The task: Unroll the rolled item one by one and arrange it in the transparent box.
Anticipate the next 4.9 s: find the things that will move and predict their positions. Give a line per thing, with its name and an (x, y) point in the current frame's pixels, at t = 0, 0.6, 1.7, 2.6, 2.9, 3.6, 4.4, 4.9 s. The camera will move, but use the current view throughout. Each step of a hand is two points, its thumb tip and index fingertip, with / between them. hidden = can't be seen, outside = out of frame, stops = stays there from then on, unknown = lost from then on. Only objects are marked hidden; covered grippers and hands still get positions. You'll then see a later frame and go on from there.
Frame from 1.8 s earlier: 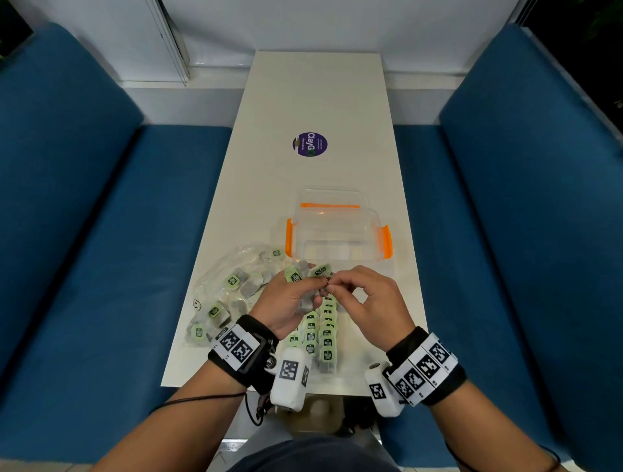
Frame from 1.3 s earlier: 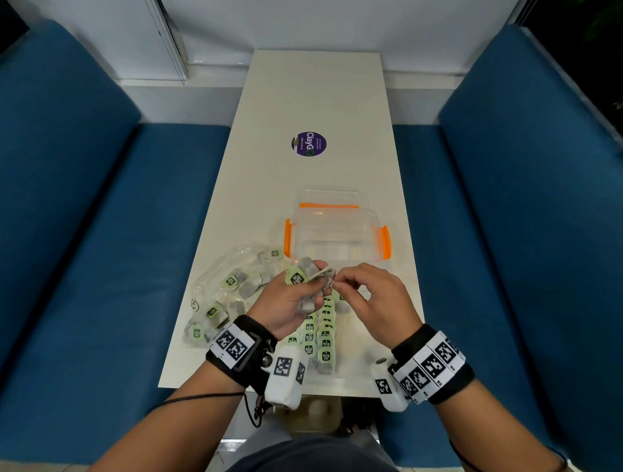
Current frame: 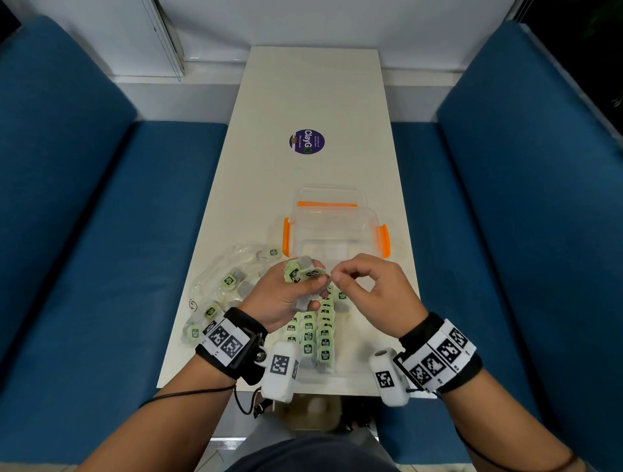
left hand: (325, 278)/(324, 272) (329, 292)/(327, 284) (326, 291)/(327, 282) (330, 289)/(327, 274) (331, 291)/(326, 275) (331, 295)/(330, 276) (327, 273)/(328, 273) (329, 268)/(332, 271)
right hand: (335, 276)/(333, 280) (334, 279)/(332, 285) (340, 299)/(340, 309) (343, 278)/(332, 290) (336, 289)/(333, 297) (336, 287)/(334, 298) (343, 278)/(337, 287) (340, 277)/(335, 270)

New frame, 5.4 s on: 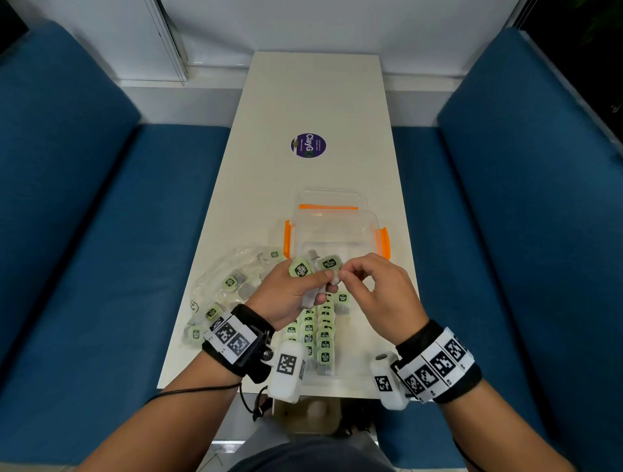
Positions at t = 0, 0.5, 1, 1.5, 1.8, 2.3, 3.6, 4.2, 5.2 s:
bunch of green-tagged tea bags: (303, 272) (307, 271) (311, 269) (316, 272) (310, 277) (298, 303) (306, 284) (312, 290) (301, 308)
green-tagged tea bag: (330, 268) (333, 262) (340, 261) (345, 270) (358, 273) (344, 308) hidden hidden hidden
green-tagged tea bag: hidden hidden hidden hidden hidden hidden (336, 292) (341, 293) (347, 319)
left hand: (331, 274)/(333, 272) (332, 266)/(332, 270) (342, 274)/(334, 274) (343, 288)/(334, 283) (329, 281)/(329, 279) (310, 294)/(316, 296) (331, 290)/(328, 288) (336, 298)/(329, 296) (309, 315)/(317, 301)
right hand: (344, 273)/(344, 280) (344, 274)/(339, 279) (351, 268)/(345, 275) (347, 264)/(352, 283) (356, 279)/(363, 293) (345, 314)/(361, 319) (339, 303)/(340, 310) (348, 294)/(345, 303) (349, 329)/(358, 344)

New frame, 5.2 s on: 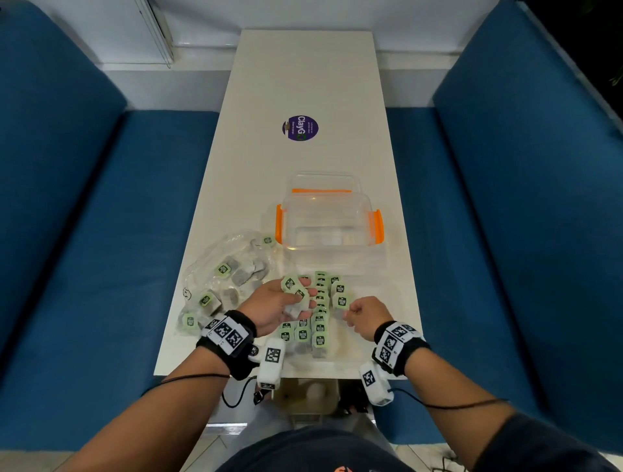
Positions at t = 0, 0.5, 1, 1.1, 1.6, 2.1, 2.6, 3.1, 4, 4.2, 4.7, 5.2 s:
bunch of green-tagged tea bags: (294, 292) (292, 291) (299, 292) (301, 291) (299, 283) (307, 283) (295, 279) (296, 268) (307, 277) (308, 279) (310, 285) (304, 290)
green-tagged tea bag: hidden (307, 301) (329, 285) (330, 282) (337, 276) (332, 271) (334, 270) (328, 276) (332, 274) (331, 277) (333, 281) (350, 297)
left hand: (302, 299)/(311, 285) (309, 296)/(308, 289) (318, 291)/(314, 293) (321, 291)/(316, 294) (320, 284)/(319, 288) (323, 283)/(324, 285) (318, 274)/(315, 284) (319, 270)/(315, 272) (331, 284)/(320, 281) (333, 288)/(323, 281) (333, 299)/(328, 296) (312, 305)/(319, 289)
right hand: (344, 312)/(353, 326) (336, 292)/(343, 301) (337, 279)/(335, 284) (339, 275)/(336, 278) (338, 284)/(340, 297) (334, 273)/(329, 281) (333, 278)/(332, 279) (325, 285)/(324, 274) (334, 283)/(330, 288) (335, 281)/(330, 279) (334, 278)/(335, 287) (354, 304)/(357, 313)

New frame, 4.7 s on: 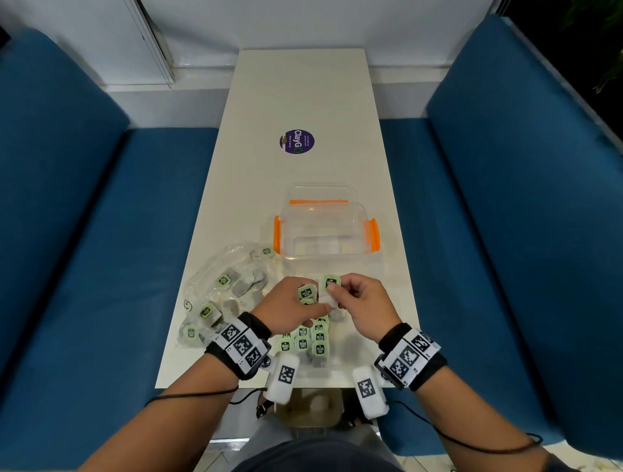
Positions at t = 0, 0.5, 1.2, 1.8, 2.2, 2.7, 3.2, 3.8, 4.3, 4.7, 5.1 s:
bunch of green-tagged tea bags: (308, 293) (302, 299) (301, 306) (306, 290) hidden hidden hidden hidden hidden hidden hidden
green-tagged tea bag: (330, 289) (349, 305) (336, 311) (337, 311) (337, 312) (337, 312) hidden hidden hidden hidden hidden
green-tagged tea bag: hidden hidden (303, 316) (314, 300) (327, 264) (341, 283) (337, 318) stops
green-tagged tea bag: hidden hidden hidden hidden (297, 263) (305, 279) (302, 299) (320, 292) (333, 277) (333, 274) (334, 271)
left hand: (331, 306)/(325, 304) (311, 313)/(317, 298) (307, 326)/(316, 312) (317, 304)/(313, 306) (317, 276)/(319, 275) (320, 295)/(323, 289) (309, 309)/(315, 308) (321, 310)/(323, 287) (320, 277)/(322, 285) (319, 276)/(322, 281) (320, 272)/(323, 280)
right hand: (331, 286)/(332, 295) (353, 311)/(355, 321) (332, 323)/(336, 315) (325, 302)/(323, 309) (332, 277)/(331, 277) (341, 287)/(350, 301) (337, 324)/(350, 328) (323, 292)/(324, 299) (335, 276)/(332, 278) (337, 280)/(333, 274) (339, 277)/(342, 261)

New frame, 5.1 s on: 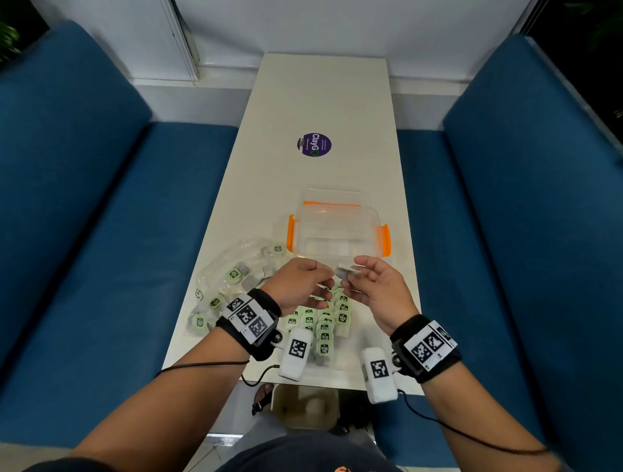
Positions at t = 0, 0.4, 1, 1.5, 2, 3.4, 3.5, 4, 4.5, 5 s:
green-tagged tea bag: (346, 272) (350, 264) (352, 273) (358, 267) (349, 258) (345, 327) (344, 331) (343, 321) (343, 316) (343, 316)
left hand: (332, 271)/(335, 279) (335, 268)/(338, 277) (336, 264)/(341, 272) (339, 261)/(342, 270) (341, 272)/(345, 282) (292, 319)/(285, 317) (285, 327)/(277, 326) (280, 346)/(279, 311) (280, 341)/(281, 326) (259, 322)/(258, 319)
right hand: (350, 278)/(354, 263) (349, 271)/(346, 264) (346, 277)/(339, 266) (351, 269)/(347, 269) (350, 269)/(353, 255) (346, 336)/(356, 343) (344, 339)/(355, 346) (337, 332)/(349, 311) (338, 320)/(344, 307) (338, 315)/(354, 303)

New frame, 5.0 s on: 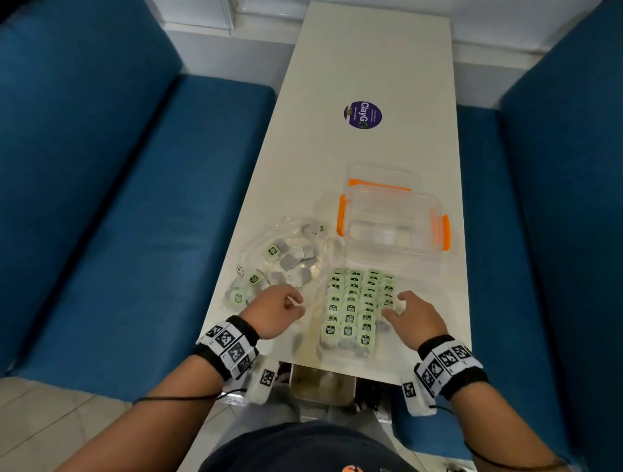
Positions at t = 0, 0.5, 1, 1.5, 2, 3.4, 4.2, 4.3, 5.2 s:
bunch of green-tagged tea bags: hidden hidden hidden hidden hidden (239, 245) (231, 237) (234, 238) (321, 244)
green-tagged tea bag: hidden hidden hidden hidden hidden hidden (284, 259) (283, 255) (344, 256)
left hand: (303, 307)/(302, 303) (251, 266)/(236, 252) (243, 265)/(240, 255) (246, 267)/(242, 257) (246, 261)/(239, 253) (255, 257)/(249, 241) (243, 244)/(245, 238) (247, 245)/(250, 238) (341, 253)/(341, 256)
right hand: (385, 308)/(400, 295) (287, 262)/(288, 248) (283, 262)/(294, 250) (274, 275)/(279, 251) (280, 278)/(281, 278) (285, 250)/(303, 240) (284, 262)/(289, 257) (280, 262)/(284, 257) (349, 278)/(356, 266)

